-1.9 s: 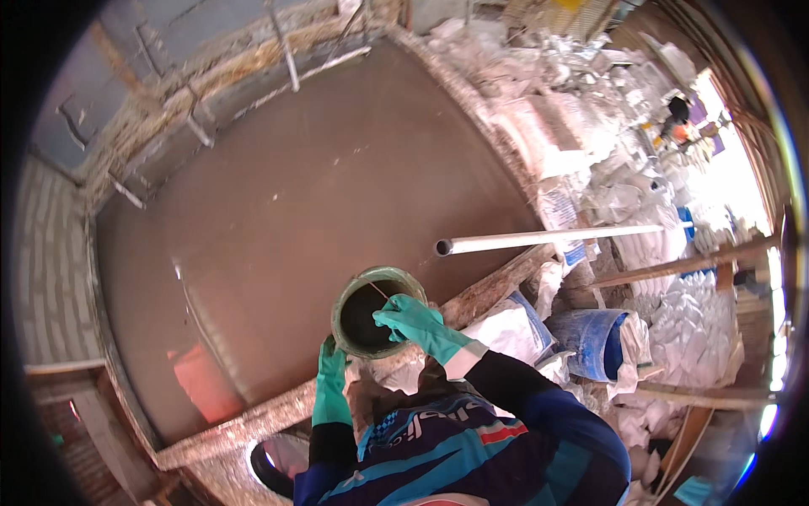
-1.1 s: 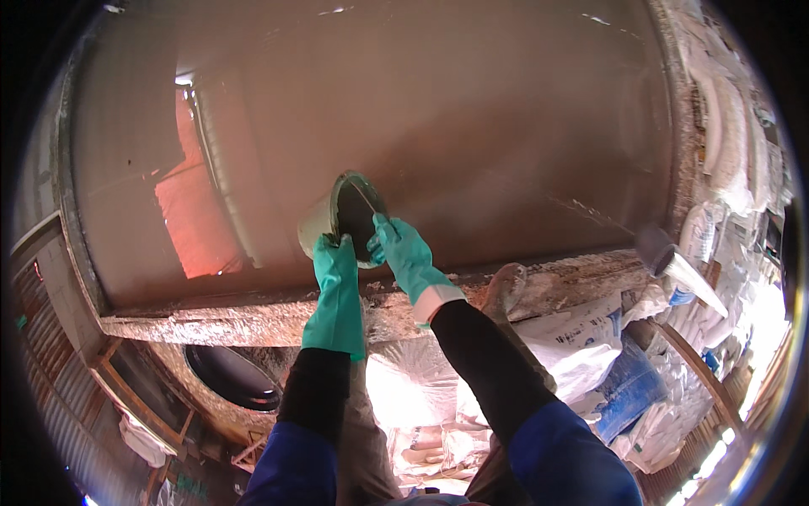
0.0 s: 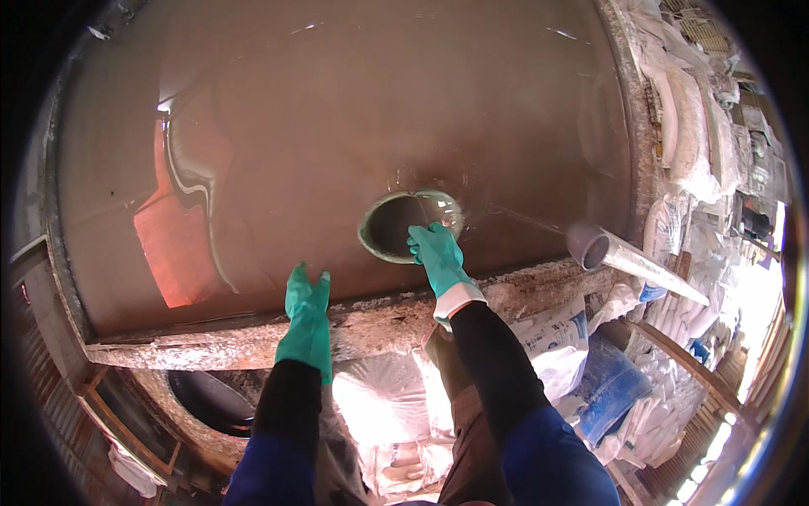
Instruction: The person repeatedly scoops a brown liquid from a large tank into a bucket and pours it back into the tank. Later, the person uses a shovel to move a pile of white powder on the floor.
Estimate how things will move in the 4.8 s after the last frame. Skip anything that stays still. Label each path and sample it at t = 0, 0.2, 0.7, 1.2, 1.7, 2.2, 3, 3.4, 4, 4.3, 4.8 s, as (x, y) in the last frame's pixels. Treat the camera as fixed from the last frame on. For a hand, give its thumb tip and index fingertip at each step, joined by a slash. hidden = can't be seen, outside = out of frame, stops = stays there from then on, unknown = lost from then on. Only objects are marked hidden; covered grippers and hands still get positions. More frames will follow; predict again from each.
green plastic bucket: (410, 226) (441, 235) (523, 355) (557, 355) (579, 354) (595, 370) (635, 400) (631, 402) (650, 418) (657, 430) (669, 441)
left hand: (329, 275)/(301, 264) (306, 310)/(285, 298) (371, 344)/(343, 317) (372, 375)/(359, 354) (435, 405)/(415, 386) (435, 425)/(417, 406) (482, 478)/(457, 456) (468, 468)/(439, 446) (497, 495)/(464, 474) outside/(463, 487) outside
right hand: (416, 229)/(420, 237) (427, 246)/(433, 251) (527, 376)/(521, 380) outside/(608, 493) (604, 455)/(610, 442) (632, 484)/(635, 463) outside outside unknown

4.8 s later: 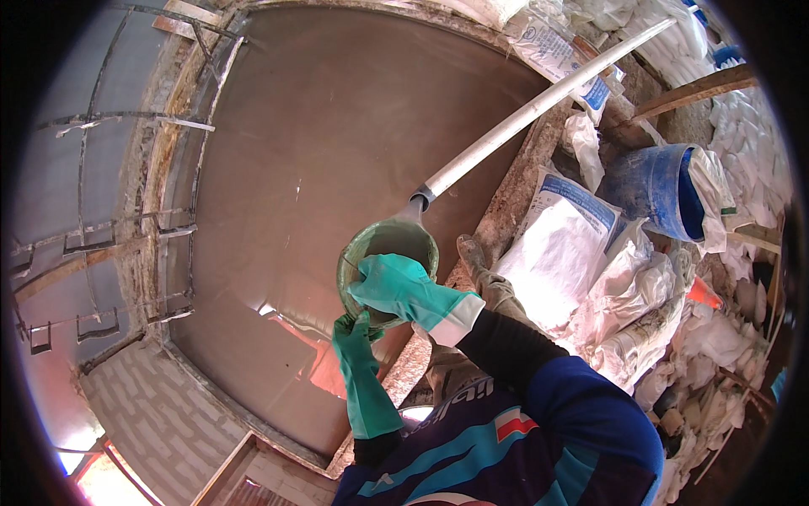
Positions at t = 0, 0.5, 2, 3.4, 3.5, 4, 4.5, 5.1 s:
green plastic bucket: (387, 272) (384, 273) (390, 243) (376, 307) (376, 314) (391, 293) (400, 269) (402, 264)
left hand: (363, 315)/(360, 315) (359, 312)/(355, 311) (373, 268)/(363, 269) (383, 333)/(382, 333) (387, 330)/(385, 332) (401, 288)/(400, 291) (408, 298)/(398, 301) (402, 314)/(403, 312)
right hand: (360, 294)/(371, 287) (358, 287)/(370, 283) (382, 247)/(392, 247) (367, 313)/(376, 317) (374, 307)/(381, 312) (405, 266)/(409, 271) (405, 254)/(410, 256) (403, 275)/(413, 274)

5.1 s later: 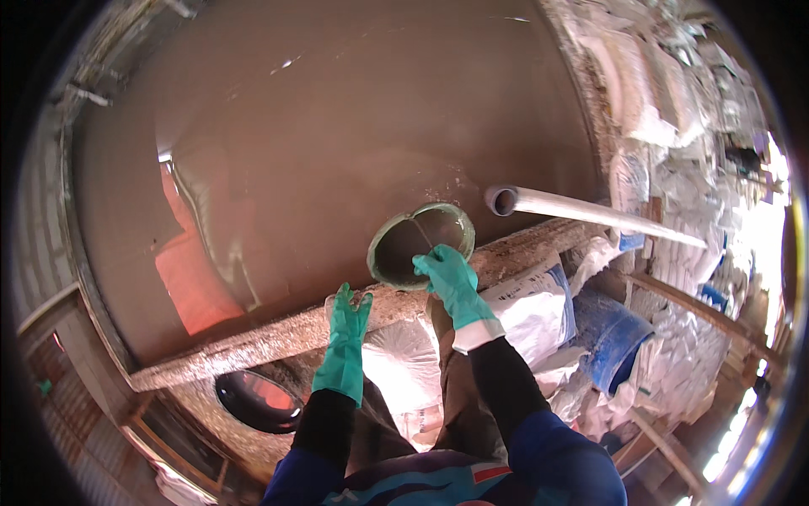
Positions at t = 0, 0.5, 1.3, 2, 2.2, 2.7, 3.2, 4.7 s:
green plastic bucket: (421, 245) (447, 266) (484, 260) (489, 263) (490, 266) (493, 277) (503, 284) (543, 308)
left hand: (346, 291)/(342, 286) (370, 307)/(363, 305) (407, 301)/(395, 297) (404, 310)/(394, 306) (406, 314)/(394, 307) (408, 321)/(397, 315) (411, 322)/(399, 318) (431, 345)/(414, 337)
right hand: (416, 260)/(422, 265) (449, 330)/(460, 327) (505, 296)/(498, 294) (503, 303)/(498, 300) (507, 303)/(502, 301) (515, 312)/(508, 307) (527, 322)/(516, 312) (580, 366)/(563, 334)

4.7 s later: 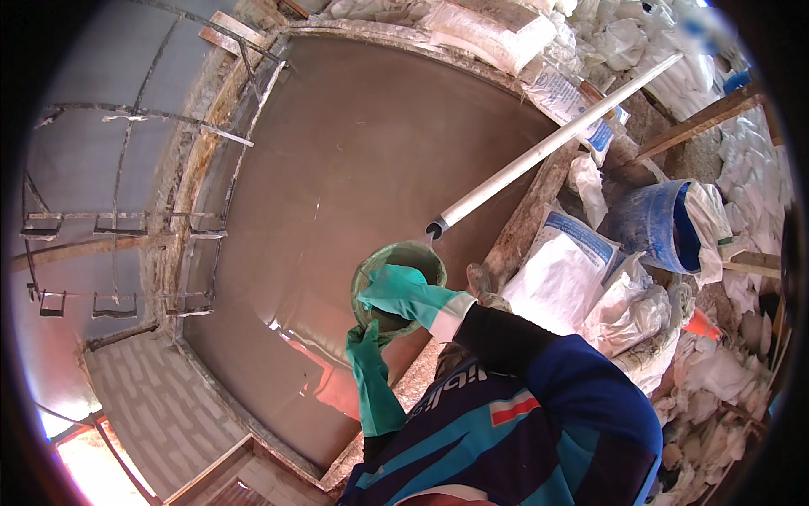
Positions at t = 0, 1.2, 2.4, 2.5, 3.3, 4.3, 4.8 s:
green plastic bucket: (398, 288) (397, 277) (389, 278) (389, 278) (396, 269) (380, 295) (385, 345)
left hand: (372, 323)/(369, 324) (365, 306)/(362, 308) (361, 291)/(357, 296) (361, 291)/(357, 296) (377, 278)/(370, 281) (362, 328)/(358, 330) (386, 372)/(383, 372)
right hand: (376, 305)/(378, 297) (379, 281)/(373, 279) (364, 270)/(359, 266) (364, 271)/(360, 266) (379, 263)/(382, 260) (364, 328)/(372, 326) (365, 362)/(378, 366)

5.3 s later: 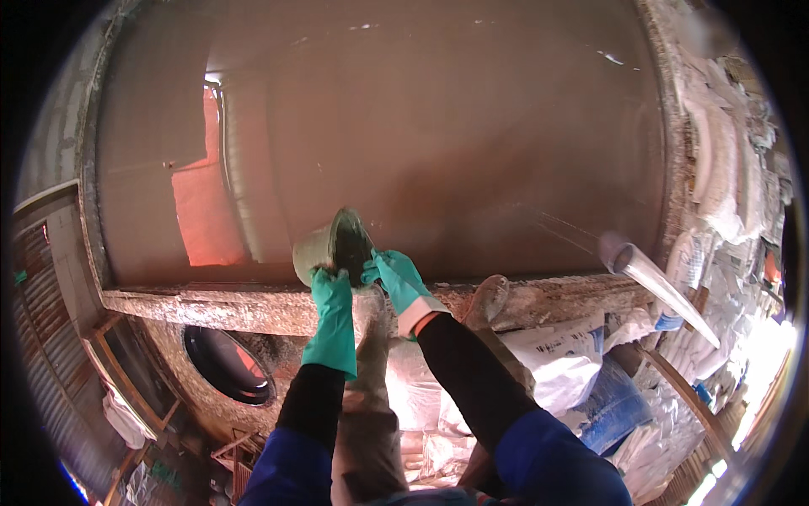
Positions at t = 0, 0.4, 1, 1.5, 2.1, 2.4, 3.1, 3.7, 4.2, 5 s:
green plastic bucket: (334, 249) (387, 225) (459, 224) (535, 299) (580, 388) (611, 392) (623, 380) (628, 390) (640, 402) (661, 423)
left hand: (345, 270)/(334, 272) (398, 243)/(396, 242) (389, 269)/(370, 257) (376, 309)/(380, 312) (435, 394)/(420, 373) (476, 412)/(460, 394) (488, 401)/(470, 377) (497, 419)/(478, 402) (513, 437)/(492, 417) (531, 477)/(504, 453)
right hand: (377, 252)/(373, 261) (430, 224)/(427, 232) (467, 233)/(468, 240) (533, 316)/(533, 320) outside/(596, 500) (639, 501)/(631, 467) (664, 488)/(654, 458) (663, 484)/(651, 465) (665, 495)/(658, 477) outside/(682, 503)

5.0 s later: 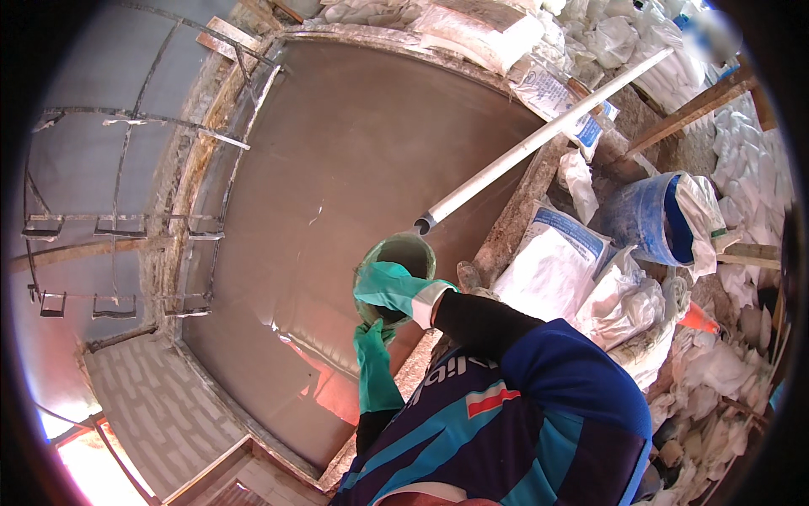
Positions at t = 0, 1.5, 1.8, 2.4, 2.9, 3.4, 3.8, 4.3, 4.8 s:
green plastic bucket: (394, 278) (384, 276) (380, 276) (372, 276) (368, 277) (367, 275) (364, 273) stops
left hand: (378, 320)/(376, 321) (356, 313)/(352, 316) (350, 313)/(346, 315) (340, 310)/(337, 311) (335, 308)/(332, 310) (333, 305)/(330, 308) (329, 302)/(327, 305) (329, 297)/(327, 301) (338, 285)/(331, 290)
right hand: (373, 296)/(371, 295) (370, 306)/(358, 293) (367, 303)/(355, 292) (349, 290)/(346, 288) (348, 293)/(343, 288) (343, 289)/(340, 281) (341, 285)/(337, 281) (345, 280)/(340, 278) (337, 275)/(342, 268)

